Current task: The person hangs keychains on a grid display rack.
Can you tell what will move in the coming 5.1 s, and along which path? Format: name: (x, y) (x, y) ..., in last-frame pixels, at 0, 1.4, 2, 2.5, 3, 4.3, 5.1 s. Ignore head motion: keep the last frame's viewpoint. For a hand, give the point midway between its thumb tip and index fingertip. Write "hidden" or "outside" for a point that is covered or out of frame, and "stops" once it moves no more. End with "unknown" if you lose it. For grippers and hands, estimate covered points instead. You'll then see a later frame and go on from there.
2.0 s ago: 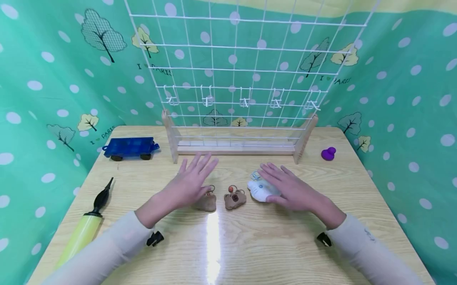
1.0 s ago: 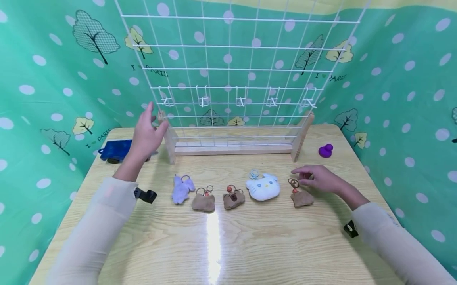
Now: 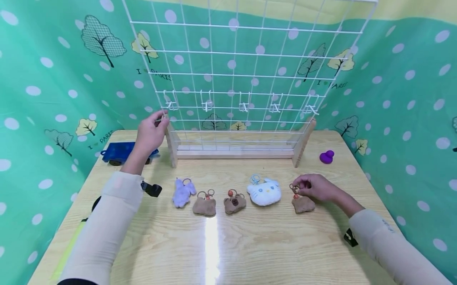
brown plush bear keychain: (303, 204) (299, 192) (293, 176) (296, 166) (302, 152) (308, 136) (304, 130)
right hand: (295, 191) (300, 176) (303, 164) (306, 153) (312, 136) (319, 116) (310, 132)

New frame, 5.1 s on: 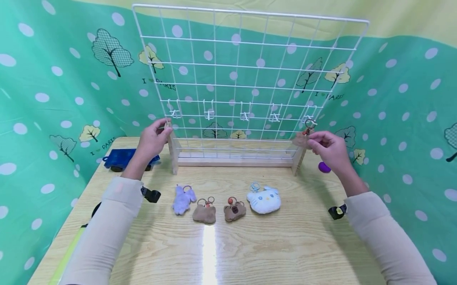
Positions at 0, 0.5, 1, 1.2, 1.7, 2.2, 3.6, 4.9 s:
right hand: (308, 140) (289, 150) (276, 155) (272, 157) (261, 172) (255, 183) (255, 187) (259, 177)

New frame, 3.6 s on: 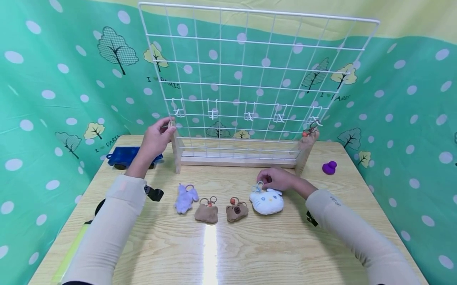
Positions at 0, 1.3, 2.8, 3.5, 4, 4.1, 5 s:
white plush cat keychain: (267, 202) (266, 200) (266, 169) (273, 156) (275, 146) (276, 144) (273, 142)
right hand: (258, 187) (262, 178) (270, 154) (277, 138) (281, 126) (282, 124) (284, 127)

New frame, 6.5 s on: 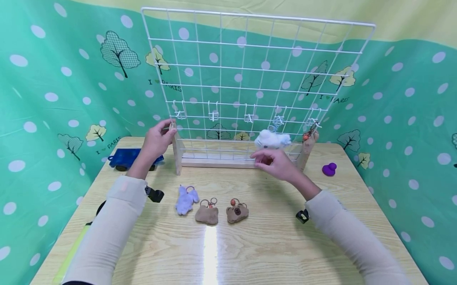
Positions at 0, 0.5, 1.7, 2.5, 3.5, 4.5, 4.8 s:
right hand: (250, 163) (241, 173) (232, 200) (232, 202) (234, 202) (237, 192) (238, 186)

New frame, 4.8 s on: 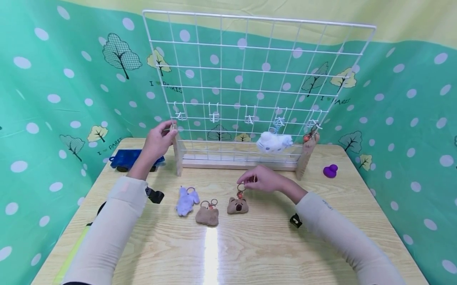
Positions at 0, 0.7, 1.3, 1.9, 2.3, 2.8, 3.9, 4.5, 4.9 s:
brown plush keychain with dark snout: (238, 206) (237, 187) (244, 175) (247, 156) (248, 146) (248, 143) stops
right hand: (238, 187) (239, 171) (244, 159) (247, 139) (250, 128) (250, 124) (238, 149) (222, 164) (209, 177)

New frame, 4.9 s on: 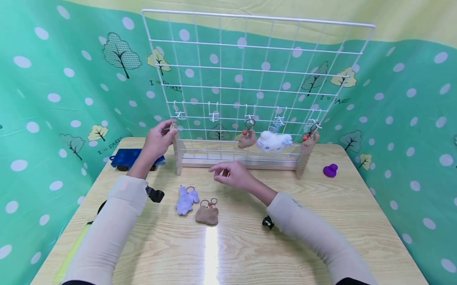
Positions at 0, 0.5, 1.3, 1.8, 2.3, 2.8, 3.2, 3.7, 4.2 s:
right hand: (209, 176) (203, 192) (199, 202) (200, 203) (203, 204) (205, 203) (206, 202) (209, 204) (210, 202)

